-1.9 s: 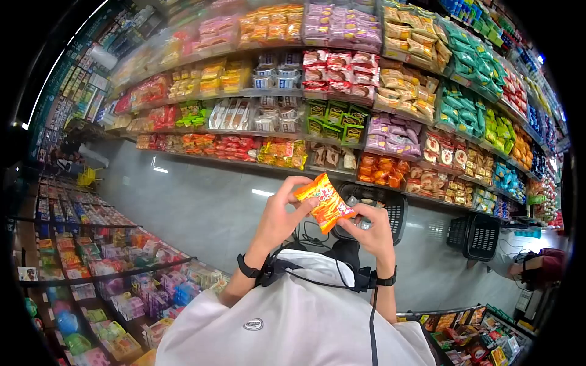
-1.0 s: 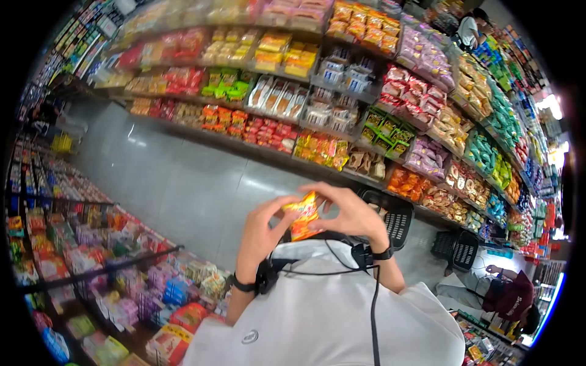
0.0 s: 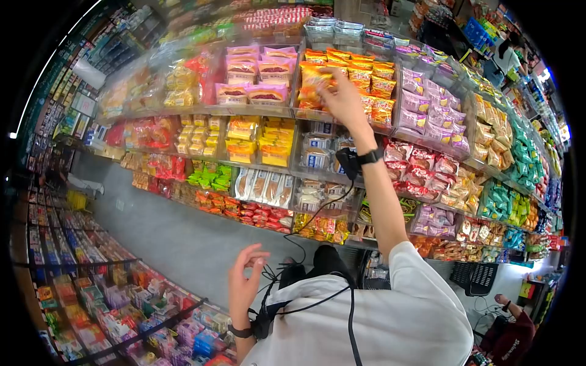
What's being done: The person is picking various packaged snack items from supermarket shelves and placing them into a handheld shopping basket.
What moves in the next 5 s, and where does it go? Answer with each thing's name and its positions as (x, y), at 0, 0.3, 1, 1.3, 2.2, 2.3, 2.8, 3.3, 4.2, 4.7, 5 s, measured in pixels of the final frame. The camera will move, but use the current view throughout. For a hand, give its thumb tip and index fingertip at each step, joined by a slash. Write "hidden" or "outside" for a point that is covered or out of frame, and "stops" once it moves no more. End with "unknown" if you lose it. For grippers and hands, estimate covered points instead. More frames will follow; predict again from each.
orange snack packet: (316, 77) (311, 89) (314, 65) (314, 65) hidden hidden hidden hidden hidden hidden hidden
orange snack packet: hidden hidden hidden (395, 256) (395, 256) (395, 256) (395, 256) (395, 256) (398, 278) (465, 272) (492, 296)
left hand: (262, 259)/(260, 245) (245, 237)/(246, 227) (267, 229)/(264, 227) (276, 255)/(276, 253) (321, 271)/(319, 274) (347, 269)/(345, 270) (399, 275)/(396, 275) (395, 267)/(395, 263) (398, 282)/(398, 276) (464, 278)/(469, 258) (497, 299)/(498, 281)
right hand: (318, 89)/(323, 73) (312, 94)/(315, 74) (333, 316)/(329, 314) (316, 328)/(313, 328) (362, 333)/(358, 335) (368, 332)/(362, 335) (384, 319)/(380, 326) (397, 330)/(396, 337) (389, 328)/(389, 335) (427, 310)/(421, 315) (488, 310)/(501, 296)

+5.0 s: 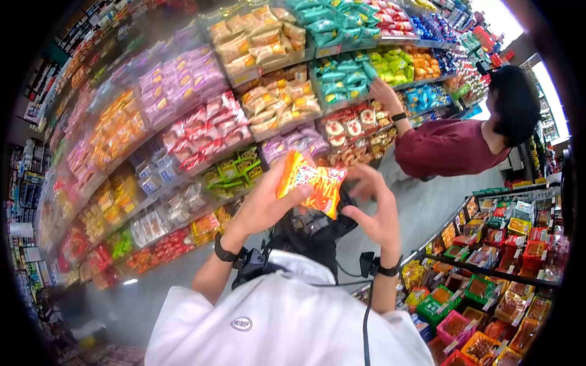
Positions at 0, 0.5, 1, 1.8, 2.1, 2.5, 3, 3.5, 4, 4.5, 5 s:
orange snack packet: (312, 185) (304, 221) (331, 229) (303, 242) (284, 241) (228, 242) (129, 170) (104, 125) (92, 138) (94, 143) hidden
left hand: (312, 185)/(309, 158) (297, 256)/(279, 187) (323, 251)/(302, 200) (301, 246)/(290, 222) (285, 253)/(268, 226) (231, 250)/(212, 231) (128, 173)/(115, 171) (104, 126)/(100, 118) (89, 135)/(84, 129) (98, 161)/(97, 149) (177, 191)/(177, 190)
right hand: (343, 204)/(356, 170) (314, 246)/(327, 197) (338, 261)/(353, 204) (316, 255)/(313, 226) (300, 251)/(296, 223) (287, 242)/(274, 214) (358, 217)/(359, 217) (353, 255)/(352, 258) (349, 247)/(346, 249) (348, 250)/(346, 253) (340, 262)/(340, 267)

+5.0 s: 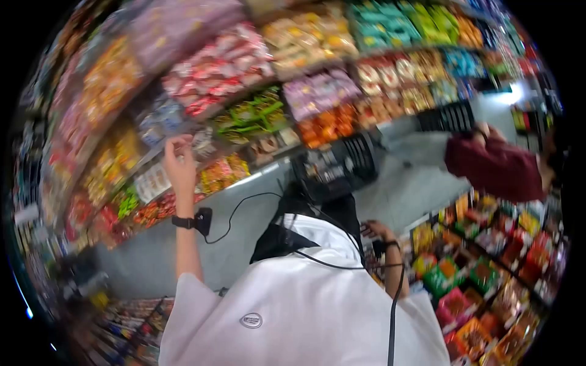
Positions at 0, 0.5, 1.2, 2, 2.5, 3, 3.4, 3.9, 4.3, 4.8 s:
orange snack packet: hidden hidden (320, 168) (322, 171) (342, 143) (372, 163) (417, 248) (413, 288) (405, 295) (392, 293)
left hand: (186, 144)/(187, 143) (319, 173)/(319, 172) (317, 177)/(316, 174) (321, 178)/(319, 168) (343, 157)/(332, 143) (362, 194)/(361, 143) (401, 269)/(418, 216) (396, 305)/(413, 264) (400, 308)/(402, 286) (384, 294)/(380, 281)
right hand: (362, 223)/(360, 228) (355, 225)/(363, 236) (369, 231)/(376, 236) (365, 231)/(372, 238) (361, 233)/(361, 240) (400, 182)/(401, 169) (403, 271)/(445, 220) (404, 304)/(434, 272) (403, 301)/(422, 284) (389, 305)/(398, 297)

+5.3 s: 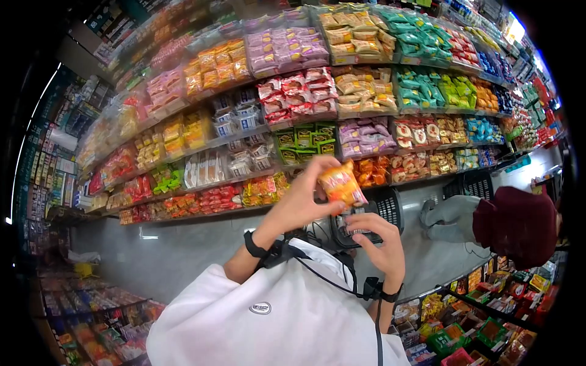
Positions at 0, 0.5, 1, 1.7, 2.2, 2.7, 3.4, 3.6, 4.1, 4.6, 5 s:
orange snack packet: (342, 186) (220, 75) (232, 46) hidden hidden hidden hidden hidden hidden hidden hidden
clear-wrapped bread with maroon label: (354, 230) (354, 230) (354, 230) (354, 230) (354, 230) (354, 230) (354, 230) (356, 230) (359, 221) (372, 210) (397, 197)
left hand: (341, 205)/(336, 164) (225, 85)/(217, 67) (231, 55)/(229, 40) (289, 121)/(290, 120) (352, 207)/(353, 207) (346, 221)/(347, 219) (347, 218)/(348, 218) (347, 218)/(349, 218) (350, 217)/(351, 217) (368, 211)/(370, 200) (396, 199)/(402, 184)
right hand: (354, 237)/(353, 226) (321, 187)/(323, 180) (338, 219)/(341, 218) (361, 253)/(359, 257) (366, 256)/(363, 258) (361, 227)/(358, 229) (352, 229)/(352, 230) (350, 230)/(351, 231) (354, 220)/(353, 223) (374, 218)/(375, 211) (407, 214)/(406, 206)

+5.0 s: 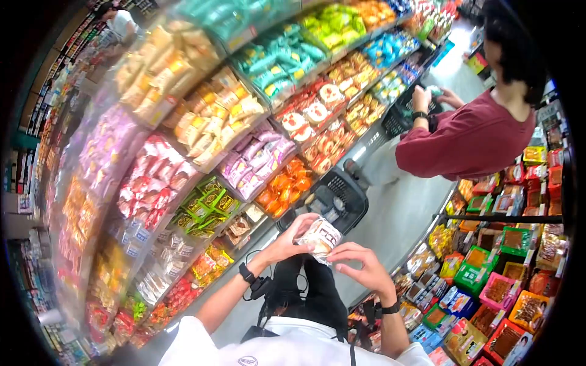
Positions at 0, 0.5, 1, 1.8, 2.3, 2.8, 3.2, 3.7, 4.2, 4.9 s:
clear-wrapped bread with maroon label: (320, 238) (318, 276) (321, 311) (359, 327) (375, 317) (378, 315) (377, 311) (367, 322) (345, 334) (230, 310)
left hand: (315, 250)/(317, 215) (318, 313)/(298, 275) (325, 364)/(297, 324) outside/(345, 326) outside/(348, 302) outside/(372, 308) outside/(369, 302) outside/(329, 310) outside/(311, 320) (205, 348)/(188, 302)
right hand: (338, 268)/(331, 260) (340, 329)/(356, 321) (354, 339)/(366, 336) (375, 355)/(399, 322) (394, 344)/(415, 313) (396, 343)/(417, 310) (396, 339)/(414, 304) (384, 348)/(405, 313) (371, 357)/(392, 318) (242, 353)/(245, 327)

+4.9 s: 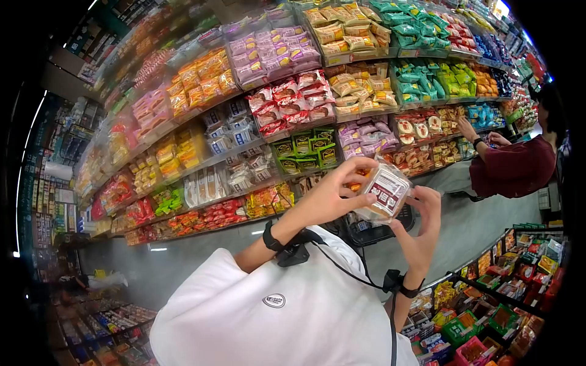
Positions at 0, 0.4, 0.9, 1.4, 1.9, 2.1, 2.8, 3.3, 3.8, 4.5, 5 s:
clear-wrapped bread with maroon label: (384, 192) (317, 150) (272, 151) (226, 162) (260, 170) (262, 174) hidden hidden hidden hidden hidden
left hand: (375, 201)/(376, 166) (316, 174)/(313, 124) (260, 172)/(267, 123) (227, 172)/(227, 149) (256, 178)/(262, 161) (254, 182)/(261, 168) (301, 189)/(301, 188) (341, 224)/(340, 223) (363, 217)/(361, 218) (362, 208)/(358, 207) (361, 208)/(360, 206)
right hand: (390, 220)/(416, 190) (332, 191)/(350, 153) (301, 153)/(304, 148) (297, 174)/(299, 164) (334, 206)/(337, 206) (342, 220)/(344, 220) (369, 260)/(367, 262) (387, 259)/(383, 261) (382, 236)/(386, 235) (380, 231)/(385, 230) (380, 229)/(385, 230)

